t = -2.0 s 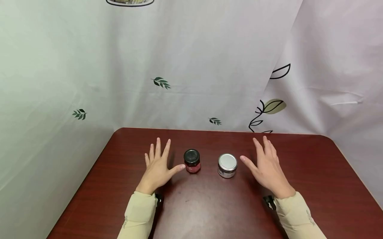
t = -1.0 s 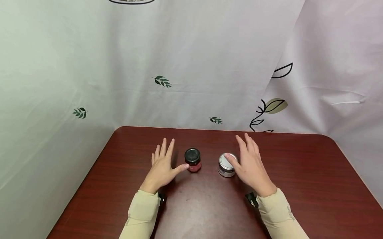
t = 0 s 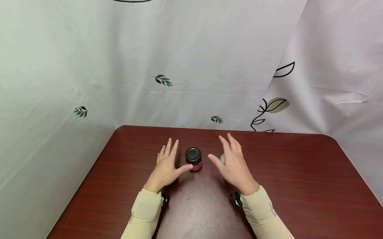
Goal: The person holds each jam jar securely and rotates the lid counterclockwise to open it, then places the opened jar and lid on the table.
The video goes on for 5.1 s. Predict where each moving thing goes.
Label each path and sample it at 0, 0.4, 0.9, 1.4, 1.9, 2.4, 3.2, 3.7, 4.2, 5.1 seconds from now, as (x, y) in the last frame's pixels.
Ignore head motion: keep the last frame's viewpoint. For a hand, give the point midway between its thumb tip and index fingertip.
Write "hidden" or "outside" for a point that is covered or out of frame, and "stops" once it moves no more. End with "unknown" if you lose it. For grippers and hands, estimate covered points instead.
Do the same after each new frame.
right hand: (213, 147) (207, 148) (201, 150) (196, 152) (193, 153) (190, 156) (189, 157) (190, 155) (191, 154) (191, 150)

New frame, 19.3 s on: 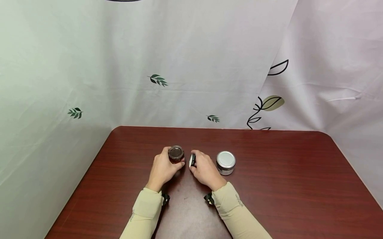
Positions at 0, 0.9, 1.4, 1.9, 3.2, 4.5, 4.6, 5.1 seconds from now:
right hand: (188, 160) (188, 162) (189, 163) (189, 164) (192, 168) (192, 166) stops

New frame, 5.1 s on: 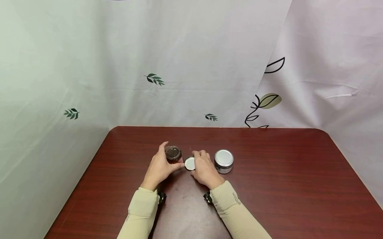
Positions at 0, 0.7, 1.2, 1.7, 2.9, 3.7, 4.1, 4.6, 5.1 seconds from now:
left hand: (172, 154) (168, 149) (168, 148) (167, 147) (173, 147) (183, 148) (189, 150) (197, 152) (206, 154)
right hand: (189, 164) (187, 161) (188, 159) (189, 158) (202, 152) (212, 152) (216, 153) (220, 153) (222, 154)

